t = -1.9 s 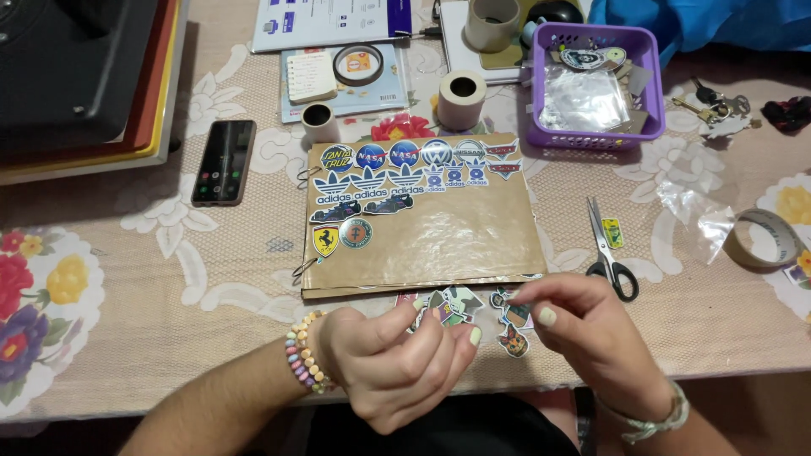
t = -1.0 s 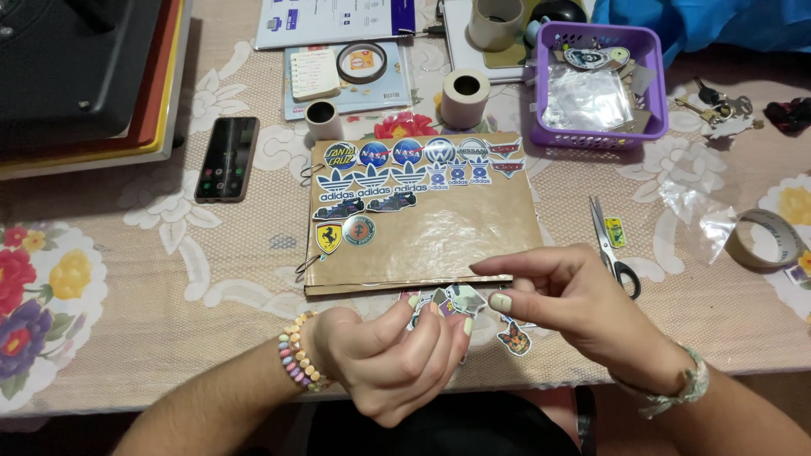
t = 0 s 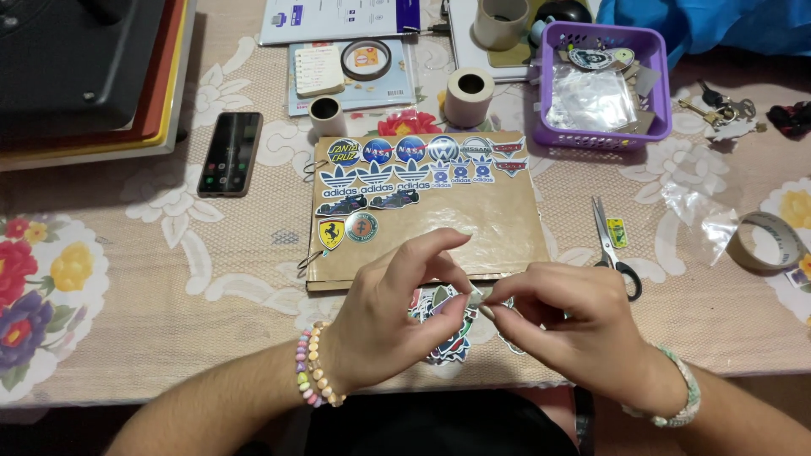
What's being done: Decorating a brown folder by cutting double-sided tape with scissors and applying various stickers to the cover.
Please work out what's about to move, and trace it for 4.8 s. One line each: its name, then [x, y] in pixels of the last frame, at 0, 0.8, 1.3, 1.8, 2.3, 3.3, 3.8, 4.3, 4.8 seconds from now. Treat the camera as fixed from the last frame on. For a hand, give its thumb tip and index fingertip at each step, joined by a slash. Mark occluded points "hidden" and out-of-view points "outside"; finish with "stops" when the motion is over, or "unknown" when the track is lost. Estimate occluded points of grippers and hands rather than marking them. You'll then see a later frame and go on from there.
black-handled scissors: [610, 256] [610, 256] [610, 256] [610, 256] [610, 256] [598, 254] [549, 313] [551, 308] [557, 313]
small piece of clear tape: [475, 299] [481, 301] [487, 308] [485, 307] [496, 294] [514, 280] [538, 265] [539, 268] hidden
left hand: [462, 297]/[461, 240] [467, 305]/[472, 231] [472, 313]/[479, 249] [485, 333]/[492, 294] [488, 302]/[490, 293] [502, 285]/[508, 279] [524, 266]/[531, 258] [529, 269]/[535, 262] [499, 253]/[516, 217]
right hand: [487, 309]/[493, 307] [492, 311]/[495, 305] [510, 320]/[504, 312] [502, 320]/[502, 305] [515, 296]/[508, 297] [600, 281]/[600, 249] [517, 336]/[539, 300] [514, 326]/[540, 306] [542, 357]/[540, 335]

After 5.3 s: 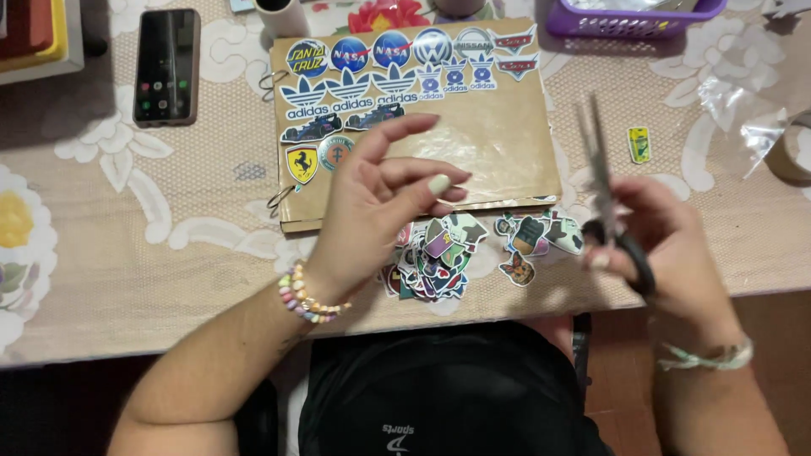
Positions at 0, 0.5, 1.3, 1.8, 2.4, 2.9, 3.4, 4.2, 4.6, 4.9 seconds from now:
black-handled scissors: [610, 218] [642, 162] stops
red Coca-Cola sticker: hidden [392, 232] [400, 242] [405, 249] [414, 253] [518, 179] [609, 133] stops
dark RARO man sticker: hidden hidden hidden hidden hidden hidden hidden [443, 249] [424, 229] [420, 229]
left hand: [447, 183]/[436, 125] [322, 244]/[296, 189] [305, 275]/[273, 230] [397, 278]/[332, 215] [396, 268]/[350, 218] [399, 275]/[339, 231] [388, 272]/[368, 245] [374, 269]/[333, 213] [409, 247]/[370, 182] [406, 246]/[353, 179]
right hand: [590, 261]/[608, 195] [577, 199]/[585, 173] [394, 239]/[399, 238] [421, 241]/[424, 237] [430, 249]/[433, 244] [534, 176]/[546, 161] [481, 284]/[448, 273] [457, 233]/[458, 232] [443, 229]/[436, 215] [430, 226]/[427, 222]

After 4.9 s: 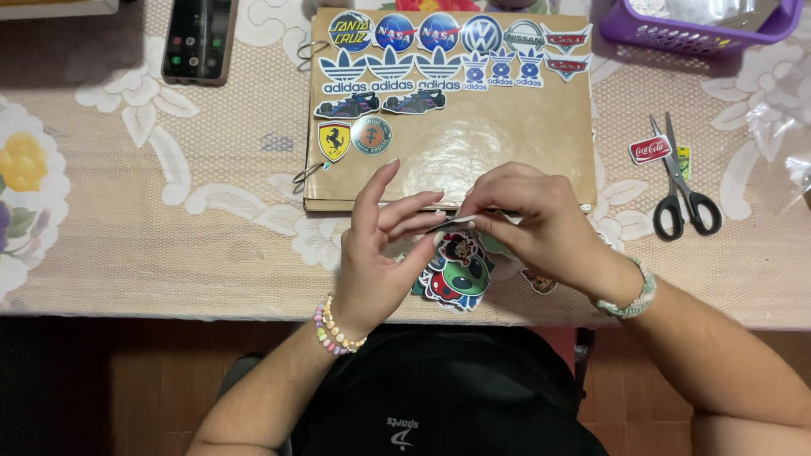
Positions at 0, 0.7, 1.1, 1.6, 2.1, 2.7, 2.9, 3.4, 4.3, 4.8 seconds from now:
dark RARO man sticker: [452, 223] [454, 260] [442, 254] [352, 220] [344, 177] [343, 178] [342, 178] [338, 179] [351, 174] [351, 174]
left hand: [435, 239]/[392, 163] [432, 271]/[422, 252] [425, 270]/[420, 260] [358, 238]/[269, 188] [389, 271]/[313, 202] [391, 270]/[315, 202] [390, 269]/[317, 203] [387, 273]/[318, 201] [311, 293]/[405, 226] [439, 276]/[421, 200]
right hand: [462, 222]/[461, 217] [475, 271]/[470, 269] [455, 274]/[448, 268] [371, 214]/[370, 208] [354, 164]/[361, 137] [357, 167]/[357, 135] [354, 169]/[357, 137] [349, 171]/[352, 165] [436, 237]/[424, 225] [515, 245]/[496, 231]

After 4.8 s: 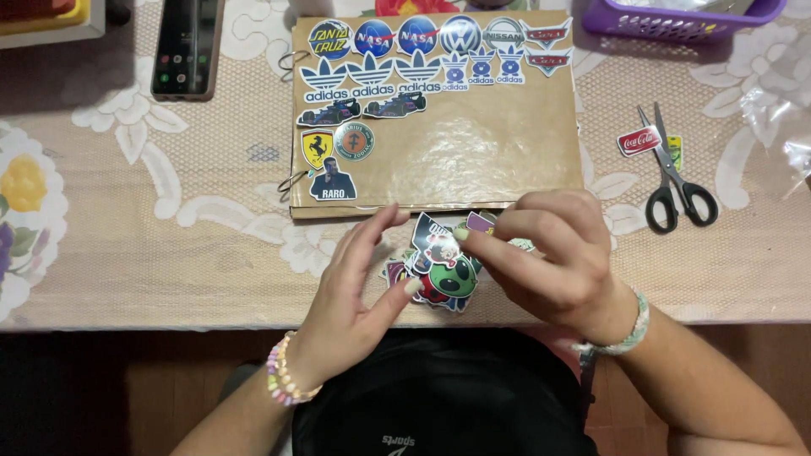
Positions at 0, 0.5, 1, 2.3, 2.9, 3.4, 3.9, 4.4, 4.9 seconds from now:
dark RARO man sticker: hidden hidden [437, 224] [423, 287] [395, 270] [404, 258] [412, 253] [397, 253] [390, 173]
left hand: [415, 281]/[394, 206] [430, 260]/[423, 245] [405, 229]/[406, 203] [401, 273]/[415, 275] [389, 263]/[391, 260] [404, 264]/[401, 260] [418, 254]/[415, 248] [406, 251]/[399, 251] [398, 267]/[368, 232]
right hand: [483, 247]/[465, 234] [451, 279]/[442, 255] [464, 268]/[467, 237] [440, 285]/[437, 279] [417, 270]/[409, 260] [417, 267]/[409, 255] [432, 258]/[421, 243] [428, 260]/[444, 211] [410, 177]/[420, 170]

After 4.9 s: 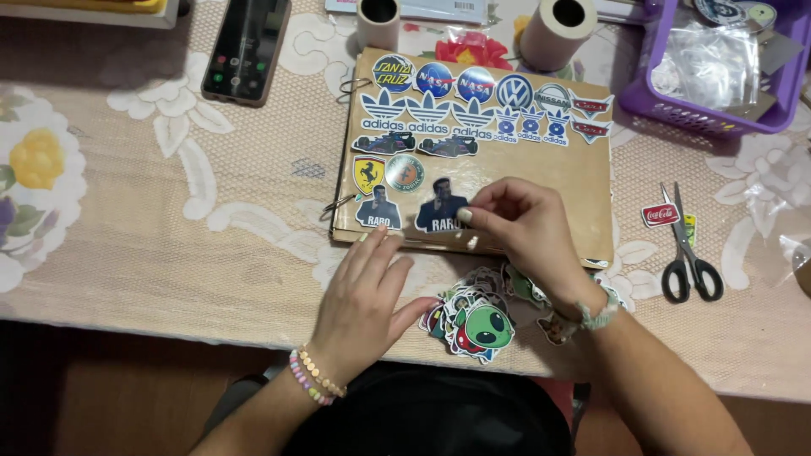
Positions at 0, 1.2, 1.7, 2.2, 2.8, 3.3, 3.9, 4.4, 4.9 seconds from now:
dark RARO man sticker: [444, 209] [424, 214] [424, 219] [425, 219] [422, 218] [427, 218] [442, 220] stops
left hand: [438, 303]/[411, 263] [430, 299]/[394, 232] [426, 294]/[394, 232] [430, 299]/[405, 233] [434, 297]/[405, 233] [434, 296]/[406, 234] [433, 282]/[419, 237] [638, 57]/[619, 72] [641, 62]/[625, 70]
right hand: [460, 215]/[471, 210] [439, 216]/[441, 214] [440, 220]/[443, 223] [439, 221]/[442, 223] [440, 224]/[442, 226] [432, 240]/[433, 221] [515, 254]/[507, 216] [638, 193]/[640, 180] [655, 129]/[657, 99]

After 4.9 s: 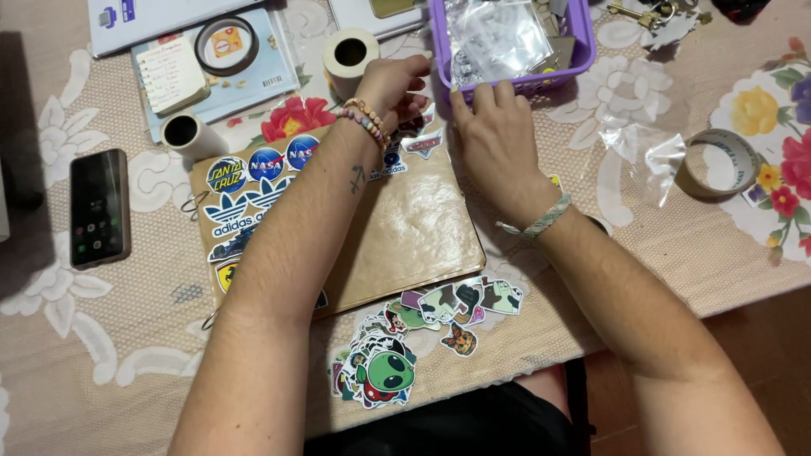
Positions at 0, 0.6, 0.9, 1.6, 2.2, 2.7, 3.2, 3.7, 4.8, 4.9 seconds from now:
small piece of clear tape: [437, 66] [440, 71] [436, 131] [367, 287] [333, 406] [339, 423] [319, 423] [331, 407] [342, 433] [340, 421]
left hand: [431, 62]/[425, 73] [434, 61]/[432, 69] [407, 138]/[414, 134] [348, 303]/[354, 290] outside outside [301, 430]/[269, 414] [322, 405]/[322, 405] [334, 431]/[331, 360] [321, 452]/[329, 424]
right hand: [464, 119]/[454, 91] [469, 119]/[454, 92] [452, 132]/[450, 115] [379, 286]/[380, 272] [368, 368]/[392, 374] [366, 384]/[385, 390] [347, 418]/[352, 408] [350, 417]/[342, 409] outside/[364, 423] [367, 430]/[359, 406]

